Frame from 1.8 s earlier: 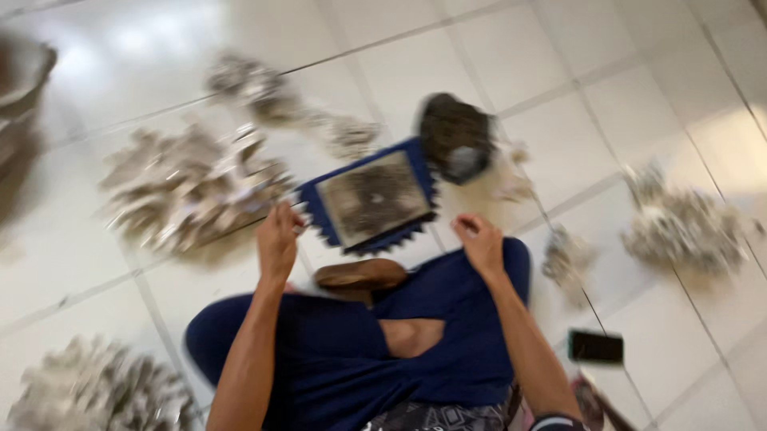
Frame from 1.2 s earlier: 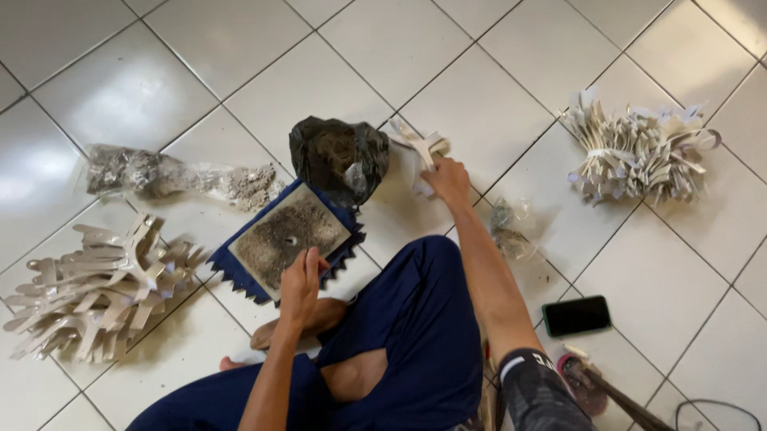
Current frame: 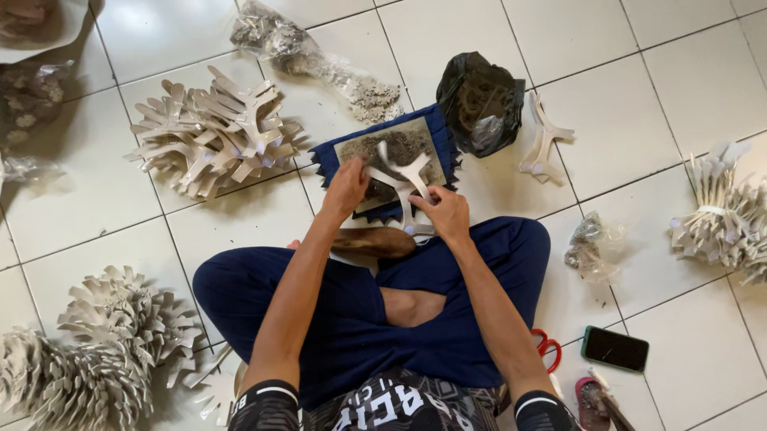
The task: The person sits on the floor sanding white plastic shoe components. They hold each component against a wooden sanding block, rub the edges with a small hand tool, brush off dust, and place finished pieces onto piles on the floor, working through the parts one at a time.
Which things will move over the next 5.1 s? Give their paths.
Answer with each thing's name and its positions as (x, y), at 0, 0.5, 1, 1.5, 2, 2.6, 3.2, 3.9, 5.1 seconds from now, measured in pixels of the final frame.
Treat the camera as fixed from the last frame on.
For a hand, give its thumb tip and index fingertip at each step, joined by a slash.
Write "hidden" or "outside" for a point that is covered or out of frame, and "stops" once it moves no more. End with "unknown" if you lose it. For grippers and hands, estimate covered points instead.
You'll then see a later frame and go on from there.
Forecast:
white Y-shaped sandal strap: (407, 177) (401, 177) (404, 176) (377, 176) (373, 174) (375, 166) (373, 166) (404, 163) (378, 172)
wooden shoe-last block: (375, 242) (375, 242) (365, 242) (404, 159) (401, 161) (403, 158) (404, 157) (380, 173) (404, 172)
small thin metal hand tool: (329, 189) (335, 199) (330, 190) (325, 181) (346, 151) (350, 150) (357, 152) hidden (351, 169)
left hand: (371, 166)/(367, 157) (351, 182)/(339, 189) (351, 176)/(343, 179) (334, 168)/(338, 165) (357, 150)/(361, 143) (357, 151)/(360, 150) (360, 155)/(363, 150) (362, 165)/(368, 147) (355, 172)/(361, 167)
right hand: (407, 195)/(423, 196) (400, 195)/(418, 177) (381, 267)/(376, 226) (391, 170)/(371, 158) (388, 173)/(372, 158) (392, 166)/(375, 157) (391, 167)/(375, 156) (379, 197)/(397, 163) (384, 189)/(375, 175)

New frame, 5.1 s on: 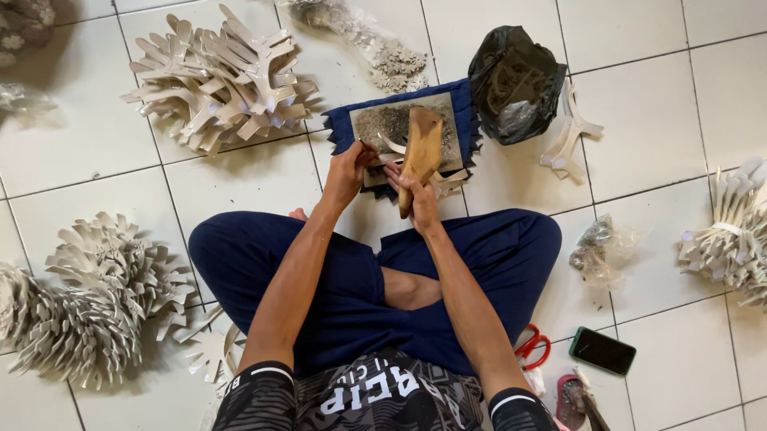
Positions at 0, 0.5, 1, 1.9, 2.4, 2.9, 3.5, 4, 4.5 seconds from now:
white Y-shaped sandal strap: (394, 151) (393, 151) (393, 152) (405, 154) (420, 154) (412, 152) (381, 122) (250, 58) (270, 74)
wooden shoe-last block: (421, 153) (421, 154) (421, 155) (440, 157) (403, 184) (369, 216) stops
small thin metal hand tool: (366, 145) (372, 149) (375, 150) hidden hidden (328, 136) (262, 118) (204, 101) (324, 135)
left hand: (370, 148)/(377, 144) (372, 154)/(379, 147) (369, 157)/(380, 148) (372, 161)/(385, 150) (374, 155)/(380, 148) (346, 134)/(338, 144) (294, 118)/(286, 128) (227, 95)/(225, 110) (317, 131)/(309, 145)
right hand: (399, 171)/(390, 153) (398, 171)/(390, 153) (400, 171)/(391, 155) (415, 196)/(441, 168) (397, 218)/(418, 190) (370, 219)/(385, 196) (358, 146)/(372, 151) (223, 85)/(244, 74) (468, 182)/(475, 177)

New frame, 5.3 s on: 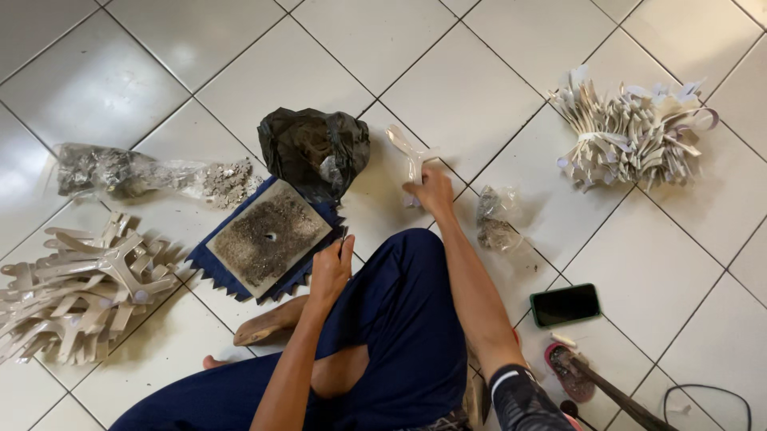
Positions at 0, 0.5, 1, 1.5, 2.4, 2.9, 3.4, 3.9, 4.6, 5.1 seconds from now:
white Y-shaped sandal strap: (415, 159) (326, 240) (285, 256) (281, 254) (251, 270) (252, 267) stops
wooden shoe-last block: (271, 322) (271, 322) (271, 322) (271, 322) (275, 252) (281, 250) stops
small thin metal hand tool: (343, 239) (232, 247) (205, 303) (195, 315) (187, 281) (193, 274) (201, 272) (199, 272) (205, 270) (204, 269)
left hand: (353, 234)/(349, 252) (270, 246)/(253, 247) (224, 286)/(208, 304) (200, 291)/(201, 304) (194, 278)/(199, 274) (203, 268)/(209, 266) (209, 270)/(215, 266) stops
right hand: (400, 183)/(415, 176) (339, 282)/(345, 265) (279, 283)/(289, 268) (265, 291)/(275, 267) (235, 284)/(226, 268) (244, 278)/(237, 259) stops

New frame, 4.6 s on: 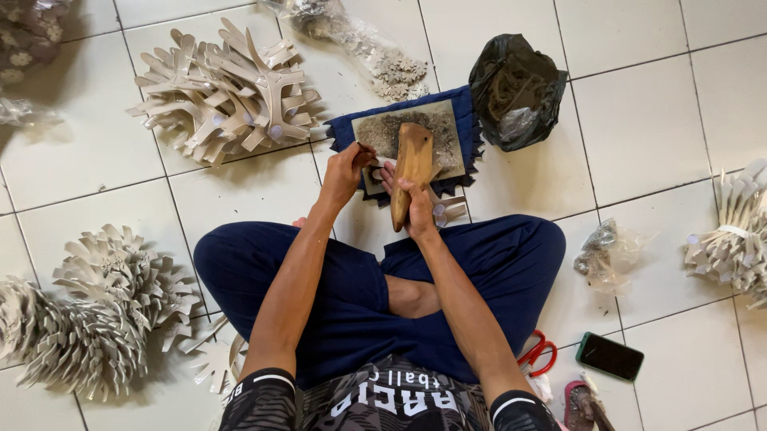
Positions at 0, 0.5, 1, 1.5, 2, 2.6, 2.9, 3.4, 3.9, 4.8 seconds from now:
white Y-shaped sandal strap: (382, 165) (383, 165) (383, 164) (395, 169) (426, 160) (394, 166) (394, 167) (395, 166) (398, 168) (423, 170)
wooden shoe-last block: (412, 166) (414, 166) (414, 167) (428, 151) (403, 164) (423, 167) (425, 170) (424, 171) (433, 168) (396, 188)
small thin metal hand tool: (363, 146) (363, 145) (365, 146) (370, 156) (367, 157) (363, 158) (362, 159) (364, 159) (366, 163) (354, 164)
left hand: (366, 150)/(375, 147) (368, 148)/(375, 148) (365, 154)/(377, 148) (369, 157)/(379, 151) (375, 162)/(386, 143) (371, 160)/(375, 158) (371, 161)/(376, 161) (369, 162)/(376, 160) (372, 165)/(377, 161) (375, 182)/(386, 168)
right hand: (399, 173)/(391, 152) (400, 173)/(393, 151) (400, 173)/(392, 153) (405, 175)/(426, 153) (389, 196)/(409, 164) (406, 176)/(392, 171) (406, 180)/(391, 173) (406, 180)/(390, 172) (408, 183)/(400, 170) (382, 224)/(407, 196)

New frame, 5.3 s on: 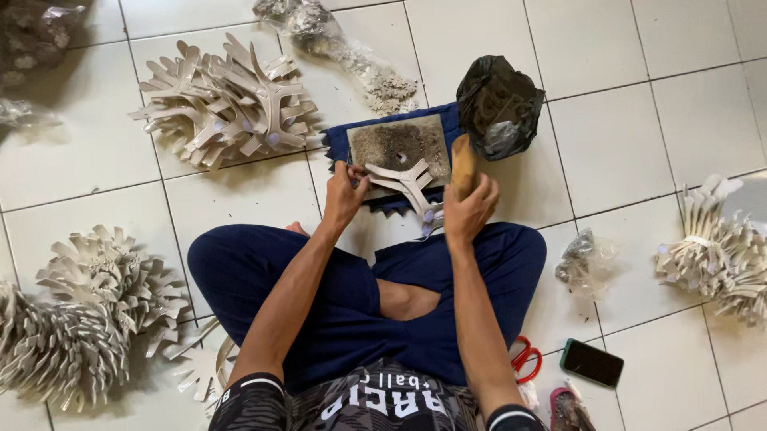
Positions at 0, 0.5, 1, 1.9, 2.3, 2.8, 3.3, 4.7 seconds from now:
white Y-shaped sandal strap: (410, 181) (406, 181) (260, 86) (264, 91) stops
wooden shoe-last block: (463, 168) (465, 180) (465, 180) (464, 177) (494, 177) (581, 205) (563, 181) (577, 188)
small thin metal hand tool: (350, 163) (330, 159) (180, 138) (346, 160) (377, 190) (458, 188) (538, 185) hidden
worn square board on blue mat: (399, 156) (399, 156) (399, 156) (396, 158) (419, 188) (510, 175) (543, 178) (545, 179)
small clear bag of metal studs: (581, 260) (581, 260) (581, 260) (581, 260) (581, 260) (581, 260) (581, 260) (388, 194)
left hand: (374, 166)/(356, 164) (358, 158)/(344, 159) (206, 123)/(205, 137) (386, 174)/(358, 163) (419, 209)/(394, 200) (526, 189)/(508, 169) (556, 190)/(541, 190) (355, 199)/(351, 190)
right hand: (449, 178)/(486, 166) (392, 201)/(403, 198) (220, 94)/(242, 87) (453, 189)/(468, 182) (489, 188)/(493, 179) (591, 203)/(597, 206) (575, 189)/(606, 196) (396, 187)/(399, 183)

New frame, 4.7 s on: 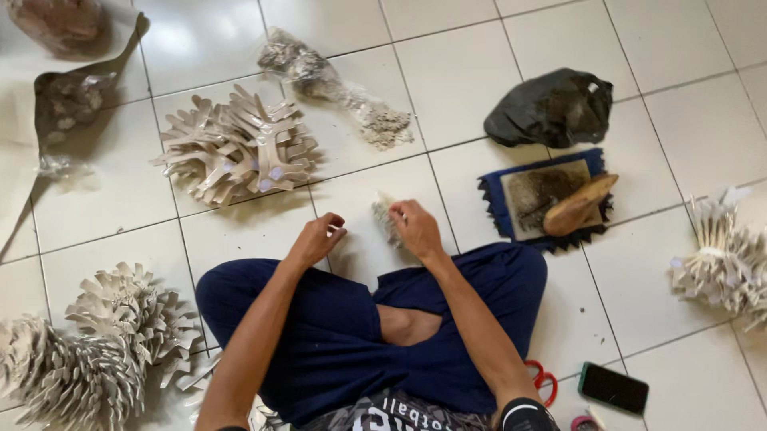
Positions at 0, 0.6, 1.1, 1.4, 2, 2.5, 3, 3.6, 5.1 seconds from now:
small clear bag of metal studs: (388, 220) (392, 226) (392, 226) (392, 226) (392, 226) (392, 226) (392, 226) (392, 227) (355, 246)
long clear bag of flower ornaments: (319, 81) (314, 73) (314, 73) (324, 74) (337, 88) (333, 78) (317, 83) stops
handful of white flower ornaments: hidden hidden hidden hidden hidden (375, 141) (396, 161) (388, 167) (388, 167)
left hand: (349, 226)/(345, 218) (343, 196)/(340, 192) (296, 26)/(266, 44) (306, 17)/(301, 27) (319, 51)/(322, 50) (305, 25)/(322, 51) (361, 102)/(341, 86) (375, 216)/(372, 191) (353, 232)/(344, 233)
right hand: (387, 212)/(391, 208) (351, 109)/(354, 83) (355, 114)/(360, 101) (366, 112)/(368, 92) (355, 103)/(347, 94) (355, 120)/(350, 112) (388, 113)/(389, 101) (393, 240)/(405, 216) (350, 251)/(353, 247)

